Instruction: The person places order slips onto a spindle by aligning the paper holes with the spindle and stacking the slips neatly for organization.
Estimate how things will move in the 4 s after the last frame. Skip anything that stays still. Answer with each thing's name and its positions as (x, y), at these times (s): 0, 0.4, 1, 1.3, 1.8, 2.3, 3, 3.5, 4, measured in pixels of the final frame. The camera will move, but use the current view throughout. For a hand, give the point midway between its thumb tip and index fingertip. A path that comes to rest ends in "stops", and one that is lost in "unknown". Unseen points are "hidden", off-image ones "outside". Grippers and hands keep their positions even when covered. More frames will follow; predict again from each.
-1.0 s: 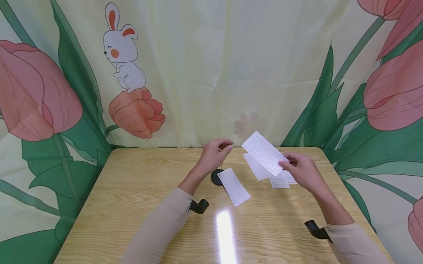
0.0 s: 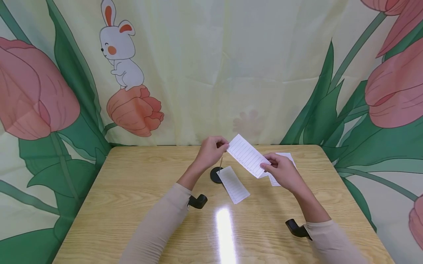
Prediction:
white order slip: (249, 155) (244, 160) (242, 162) (242, 163) (242, 163) (242, 164) (241, 166) (238, 171) (236, 176)
left hand: (231, 146) (227, 151) (225, 154) (225, 154) (225, 155) (224, 155) (224, 156) (224, 160) (223, 163)
right hand: (263, 163) (258, 167) (256, 169) (256, 170) (256, 170) (255, 170) (254, 173) (252, 178) (249, 182)

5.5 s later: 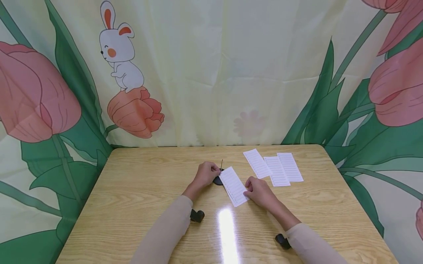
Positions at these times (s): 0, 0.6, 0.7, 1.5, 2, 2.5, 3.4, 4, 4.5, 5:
white order slip: (290, 166) (290, 166) (290, 166) (290, 166) (290, 167) (292, 166) (295, 167) (294, 165) (292, 161) (284, 155)
left hand: (222, 173) (219, 174) (219, 174) (221, 176) (221, 176) (221, 177) (221, 176) (221, 176) (220, 167) (222, 157)
right hand: (248, 191) (264, 184) (268, 182) (297, 172) (302, 174) (305, 176) (309, 175) (310, 174) (307, 170) (301, 164)

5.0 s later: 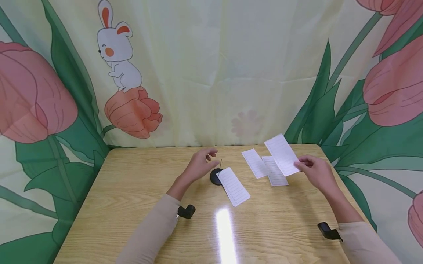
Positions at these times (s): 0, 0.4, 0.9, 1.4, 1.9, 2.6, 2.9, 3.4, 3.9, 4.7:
white order slip: (283, 155) (273, 151) (258, 154) (247, 157) (242, 161) (239, 168) (240, 168) (239, 169) (237, 173) (234, 182)
left hand: (221, 157) (226, 151) (232, 144) (230, 145) (226, 150) (223, 156) (223, 157) (223, 157) (222, 161) (221, 168)
right hand: (299, 163) (290, 159) (274, 161) (263, 164) (257, 168) (254, 174) (253, 174) (253, 174) (251, 178) (247, 187)

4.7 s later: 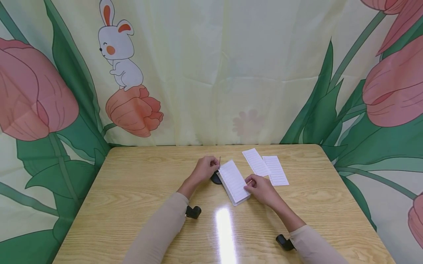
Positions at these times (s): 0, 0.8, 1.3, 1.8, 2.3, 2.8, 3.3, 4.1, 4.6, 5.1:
white order slip: (276, 170) (276, 170) (276, 170) (276, 170) (276, 170) (274, 175) (272, 174) (279, 172) (282, 173) (286, 168)
right hand: (248, 186) (248, 191) (249, 190) (266, 182) (284, 176) (285, 181) (286, 182) (290, 179) (294, 175) (297, 171)

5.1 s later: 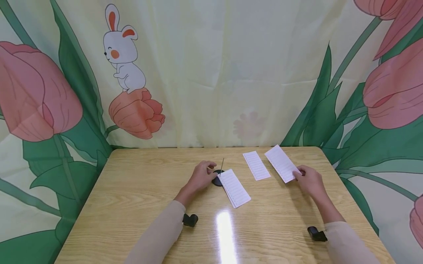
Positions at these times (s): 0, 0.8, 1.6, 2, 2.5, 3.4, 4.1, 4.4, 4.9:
white order slip: (282, 164) (271, 158) (253, 157) (247, 159) (243, 163) (242, 165) (241, 167) (240, 170) (238, 177)
left hand: (219, 170) (219, 156) (228, 152) (228, 151) (228, 153) (226, 155) (226, 158) (226, 159) (225, 163)
right hand: (297, 173) (288, 166) (270, 165) (263, 167) (258, 170) (256, 172) (255, 174) (254, 176) (251, 183)

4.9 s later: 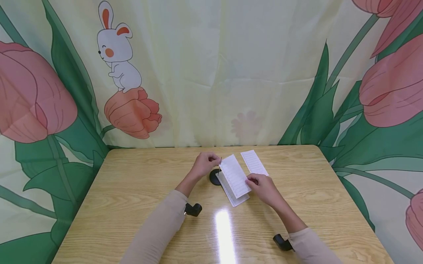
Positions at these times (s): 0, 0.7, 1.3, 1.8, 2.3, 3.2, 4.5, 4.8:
white order slip: (235, 176) (233, 183) (232, 187) stops
left hand: (223, 162) (222, 169) (221, 173) (221, 172) (218, 173) (218, 175) (216, 167) (217, 160)
right hand: (248, 182) (246, 188) (245, 191) (250, 185) (264, 170) (265, 171) (271, 168) (271, 166)

